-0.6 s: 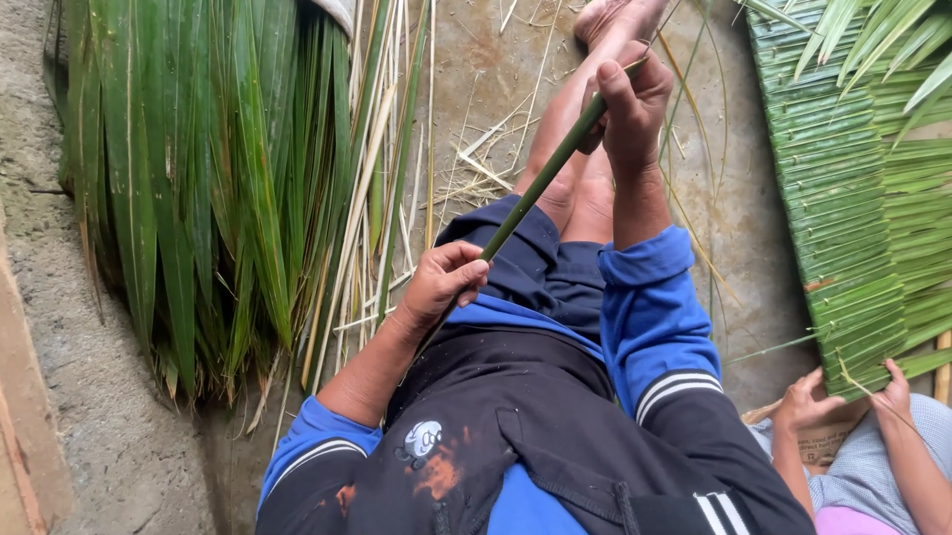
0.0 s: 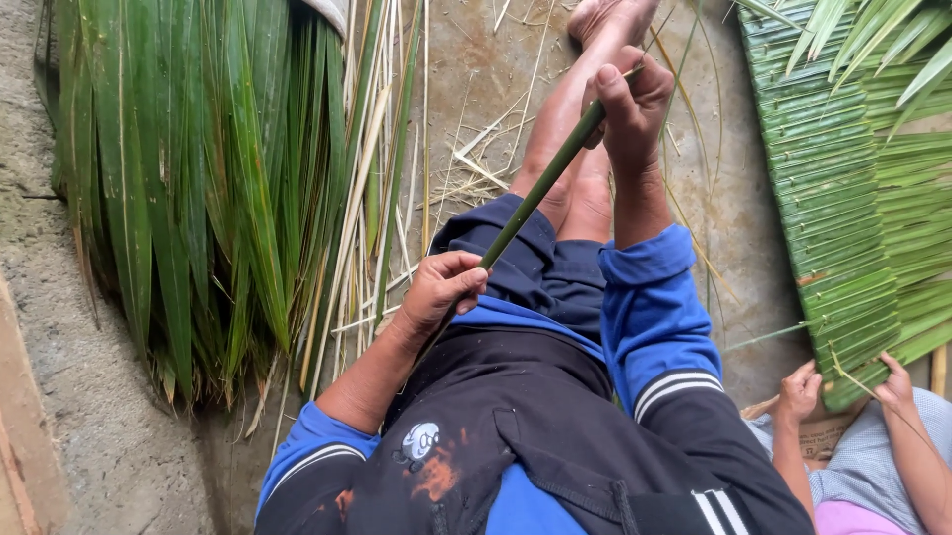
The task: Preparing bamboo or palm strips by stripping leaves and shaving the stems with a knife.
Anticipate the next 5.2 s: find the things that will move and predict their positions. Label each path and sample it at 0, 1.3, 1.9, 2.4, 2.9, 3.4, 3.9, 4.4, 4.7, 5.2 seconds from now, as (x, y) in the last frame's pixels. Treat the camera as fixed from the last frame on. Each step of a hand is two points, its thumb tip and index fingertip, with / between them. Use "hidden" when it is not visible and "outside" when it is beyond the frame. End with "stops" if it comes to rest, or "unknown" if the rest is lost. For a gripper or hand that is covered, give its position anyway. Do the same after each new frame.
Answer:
green bamboo stem: (513, 223) (515, 222) (521, 227) (515, 220) (518, 224) (514, 223) (513, 204) (514, 191) (516, 179) (520, 175)
small dark knife: (592, 131) (585, 106) (629, 86) (604, 112) (629, 75) (596, 93) (582, 114) (553, 142) (546, 139) (573, 103)
left hand: (483, 273)/(488, 268) (484, 272)/(491, 268) (487, 277)/(494, 279) (487, 266)/(493, 263) (486, 272)/(493, 274) (484, 269)/(489, 273) (492, 243)/(493, 243) (497, 227)/(498, 226) (498, 217)/(499, 217) (481, 234)/(484, 255)
right hand: (608, 72)/(608, 92) (600, 67)/(601, 84) (611, 77)/(613, 96) (638, 79)/(580, 88) (613, 90)/(611, 115) (553, 143)/(590, 120) (541, 141)/(567, 137) (532, 146)/(541, 162) (518, 148)/(541, 168) (556, 109)/(555, 116)

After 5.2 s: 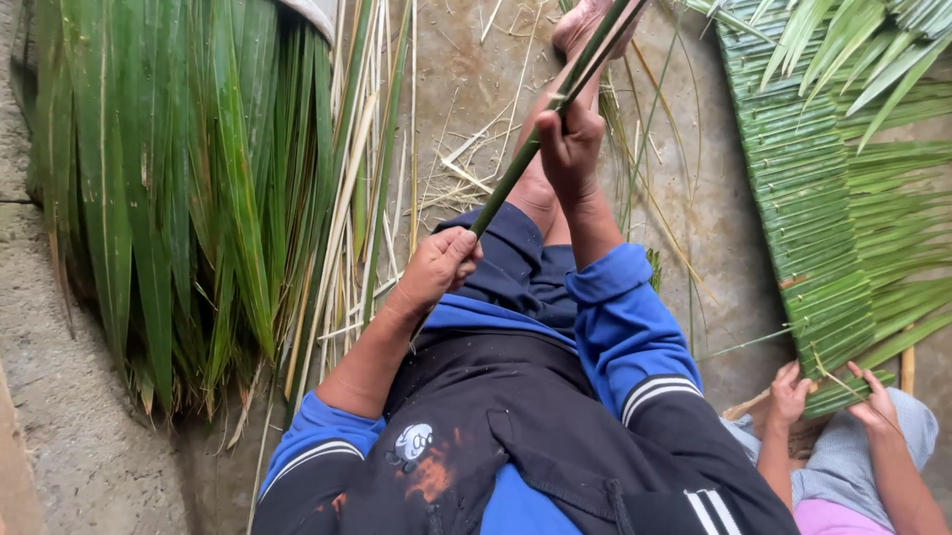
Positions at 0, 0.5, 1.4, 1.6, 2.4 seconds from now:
small dark knife: (559, 107) (551, 137) (531, 126) (558, 105) (511, 123)
left hand: (471, 237)/(475, 258) (483, 227)/(483, 254) (486, 208)/(494, 230) (472, 241)/(486, 263) (470, 208)/(476, 240)
right hand: (543, 113)/(542, 121) (518, 161)/(539, 147) (520, 141)/(518, 177) (585, 92)/(554, 134) (504, 143)/(499, 182)

